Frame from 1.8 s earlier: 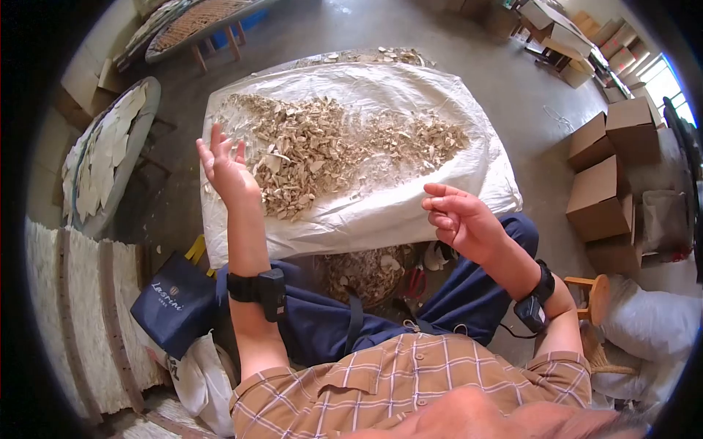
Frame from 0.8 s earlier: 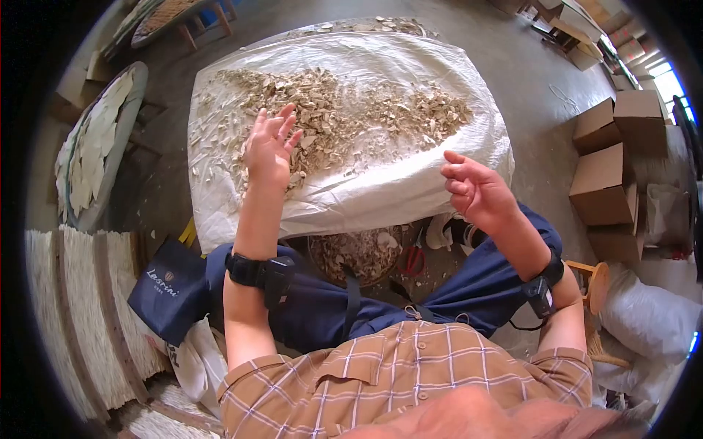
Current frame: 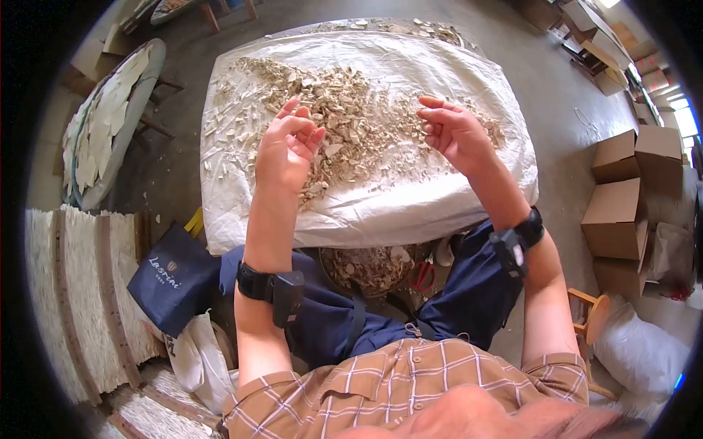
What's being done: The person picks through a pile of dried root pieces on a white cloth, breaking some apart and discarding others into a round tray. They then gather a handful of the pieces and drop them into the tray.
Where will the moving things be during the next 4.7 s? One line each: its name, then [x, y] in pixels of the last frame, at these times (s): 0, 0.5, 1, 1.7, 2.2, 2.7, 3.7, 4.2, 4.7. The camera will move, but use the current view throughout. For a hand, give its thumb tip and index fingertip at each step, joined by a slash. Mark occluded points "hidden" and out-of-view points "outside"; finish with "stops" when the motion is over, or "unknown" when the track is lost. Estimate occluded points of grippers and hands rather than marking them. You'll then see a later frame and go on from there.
small dried root piece: hidden hidden [393, 138] [406, 123] [400, 124] [407, 117] hidden hidden hidden
left hand: [305, 120]/[296, 103] [293, 117]/[291, 100] [287, 117]/[288, 101] unknown
right hand: [429, 111]/[421, 103] [402, 130]/[401, 130] [396, 138]/[397, 137] [406, 124]/[406, 124] [403, 123]/[401, 121] [414, 111]/[414, 117] [418, 111]/[412, 112] [413, 124]/[413, 121] [403, 121]/[405, 119]

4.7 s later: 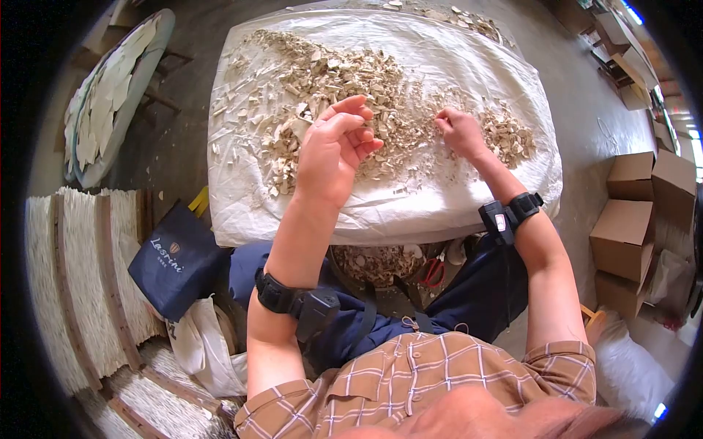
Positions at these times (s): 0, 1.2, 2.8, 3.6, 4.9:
left hand: [355, 117]/[361, 100] [359, 119]/[364, 102] [365, 121]/[372, 105] [354, 118]/[359, 100] [386, 131]/[390, 117]
right hand: [437, 120]/[440, 117] [450, 124]/[446, 124] [475, 137]/[471, 130] [468, 119]/[463, 116] [462, 103]/[458, 92]

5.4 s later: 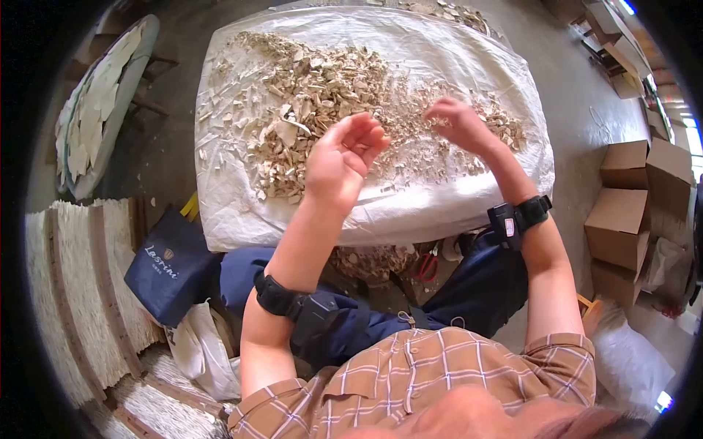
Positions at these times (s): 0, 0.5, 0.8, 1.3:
left hand: [347, 121]/[366, 119] [296, 103]/[311, 96] [303, 101]/[319, 95] [300, 106]/[316, 100]
right hand: [433, 120]/[428, 115] [442, 130]/[435, 114] [438, 120]/[439, 116] [453, 116]/[447, 114]

